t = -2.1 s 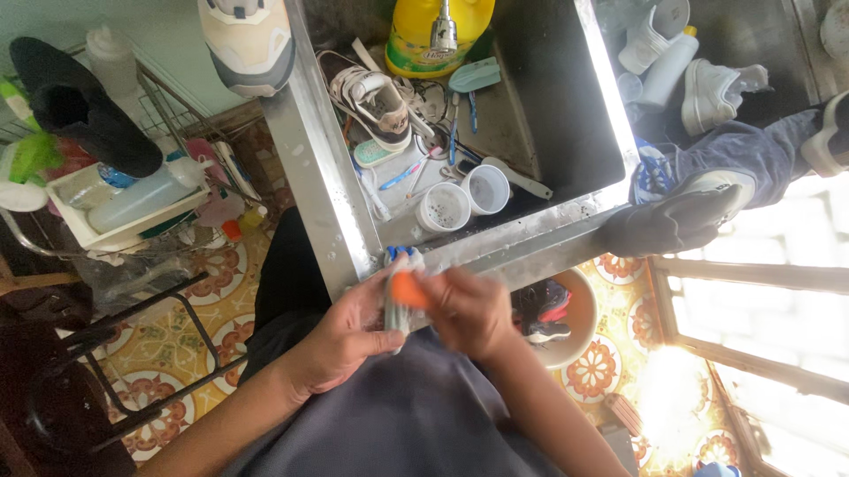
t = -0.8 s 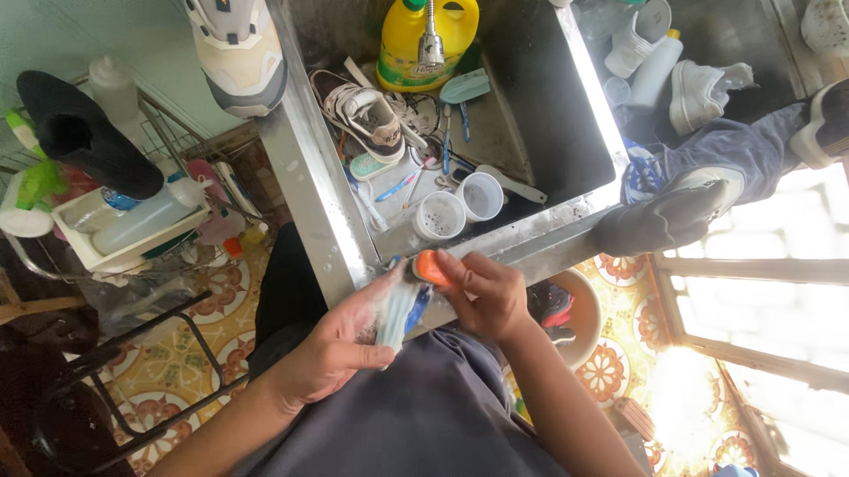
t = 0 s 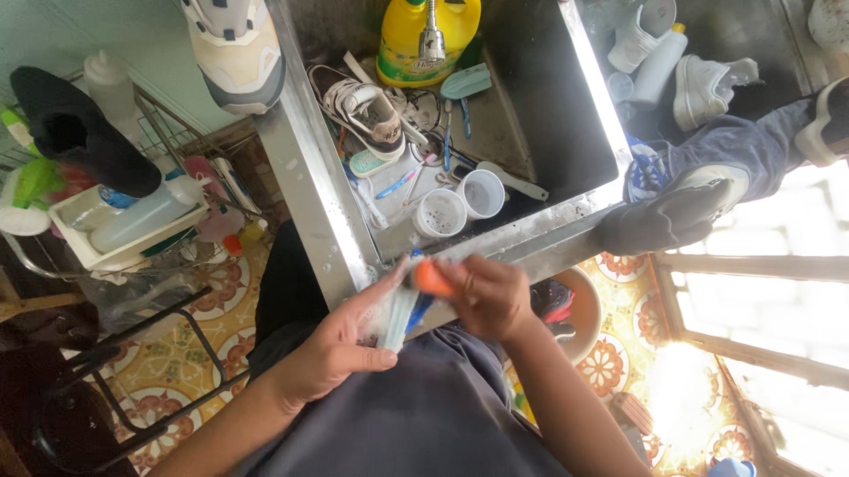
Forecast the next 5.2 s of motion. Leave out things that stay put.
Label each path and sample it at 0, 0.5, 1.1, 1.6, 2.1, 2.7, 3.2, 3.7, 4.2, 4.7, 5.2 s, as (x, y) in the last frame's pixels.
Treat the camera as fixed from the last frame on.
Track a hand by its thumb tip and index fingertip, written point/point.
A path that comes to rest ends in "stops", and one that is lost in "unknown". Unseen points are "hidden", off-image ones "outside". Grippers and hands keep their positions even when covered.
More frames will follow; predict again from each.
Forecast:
orange scrub brush: (432, 278) (407, 318) (455, 249) (464, 245) (445, 199) (433, 224) (419, 269) (402, 305) (409, 302) (446, 262) (425, 297)
blue and white fabric piece: (403, 309) (408, 289) (400, 302) (406, 279) (366, 267) (352, 267) (395, 278) (404, 274) (404, 279) (402, 300) (403, 307)
left hand: (391, 360)/(408, 270) (392, 359)/(402, 269) (377, 349)/(409, 268) (369, 276)/(367, 258) (364, 285)/(351, 286) (352, 283)/(356, 254) (396, 298)/(404, 264) (398, 315)/(409, 274) (399, 330)/(415, 282) (395, 334)/(406, 282) (401, 340)/(411, 282)
right hand: (435, 305)/(421, 277) (429, 303)/(411, 280) (437, 279)/(446, 230) (443, 258)/(438, 270) (445, 211)/(453, 194) (443, 229)/(442, 223) (427, 287)/(427, 244) (425, 300)/(421, 265) (434, 308)/(424, 272) (435, 299)/(436, 261) (441, 306)/(430, 272)

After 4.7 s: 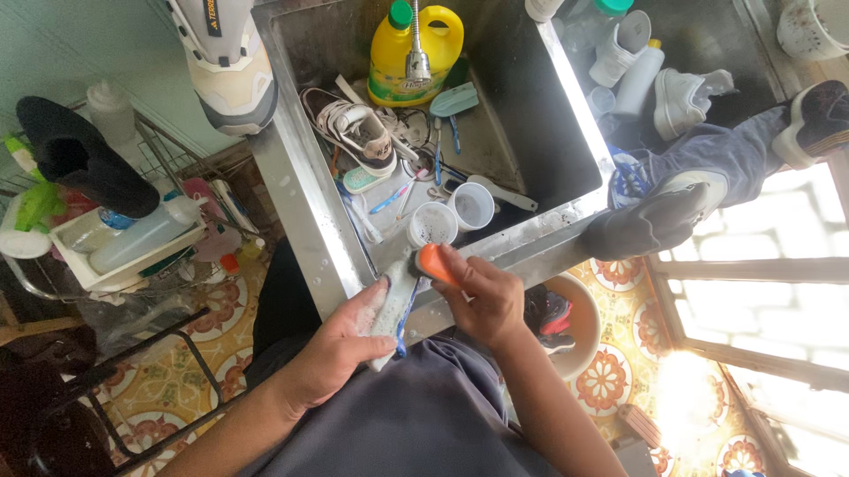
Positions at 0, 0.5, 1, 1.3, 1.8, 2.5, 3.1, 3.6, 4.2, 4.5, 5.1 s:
orange scrub brush: (436, 265) (417, 300) (401, 319) (397, 328) (431, 281) (412, 330) (423, 310) (457, 207) (452, 214) (450, 216) (436, 275)
blue and white fabric piece: (395, 305) (397, 311) (404, 291) (402, 291) (395, 317) (398, 299) (395, 305) (378, 273) (358, 268) (365, 277) (399, 285)
left hand: (389, 337)/(399, 287) (394, 343)/(404, 286) (394, 349)/(403, 290) (392, 346)/(407, 285) (386, 352)/(409, 285) (371, 357)/(406, 276) (374, 356)/(399, 270) (381, 312)/(389, 261) (338, 288)/(323, 275) (355, 284)/(361, 278) (408, 309)/(402, 259)
right hand: (428, 302)/(426, 264) (433, 308)/(420, 274) (438, 310)/(422, 284) (434, 310)/(417, 281) (434, 307)/(424, 274) (438, 315)/(425, 290) (442, 307)/(427, 281) (460, 229)/(459, 200) (421, 228)/(433, 226) (455, 220)/(455, 213) (438, 302)/(444, 263)

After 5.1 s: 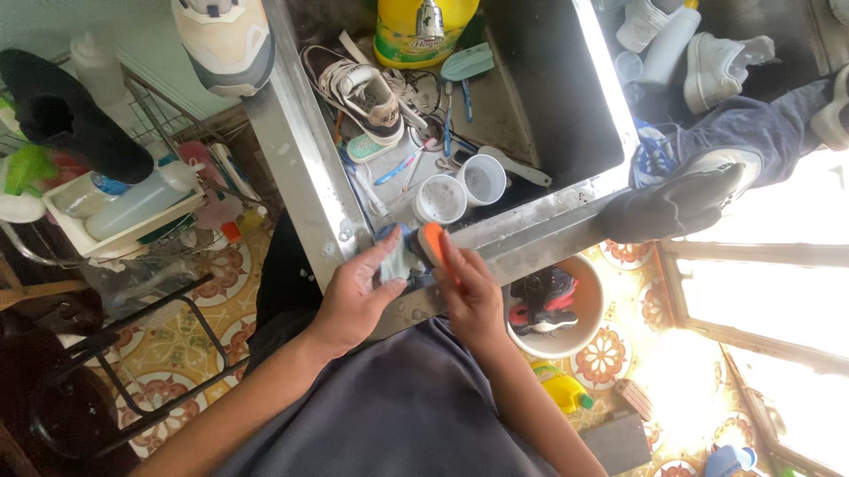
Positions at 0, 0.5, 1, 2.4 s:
orange scrub brush: (434, 248) (403, 286) (397, 293) (391, 306)
left hand: (404, 282)/(400, 230) (403, 307)/(407, 238) (383, 324)/(409, 240) (371, 331)/(408, 244)
right hand: (436, 276)/(442, 236) (421, 287)/(413, 253) (421, 289)/(416, 254) (415, 307)/(407, 271)

